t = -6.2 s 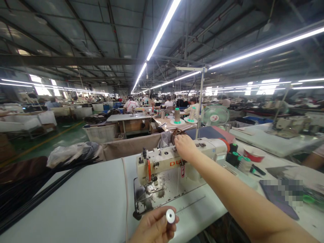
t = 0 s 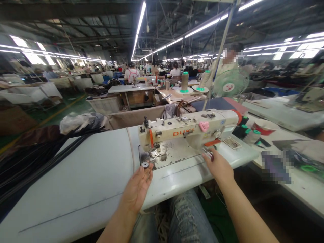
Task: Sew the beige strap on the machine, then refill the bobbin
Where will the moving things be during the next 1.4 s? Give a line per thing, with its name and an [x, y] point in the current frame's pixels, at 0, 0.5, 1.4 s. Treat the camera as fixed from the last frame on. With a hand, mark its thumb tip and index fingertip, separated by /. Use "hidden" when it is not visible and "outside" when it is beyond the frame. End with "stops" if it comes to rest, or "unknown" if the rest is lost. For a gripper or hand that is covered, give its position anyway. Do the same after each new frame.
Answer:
thread snips: [208, 153] [171, 173] [171, 174]
right hand: [202, 153]/[206, 153] [172, 174]/[176, 176] [170, 171]/[172, 174]

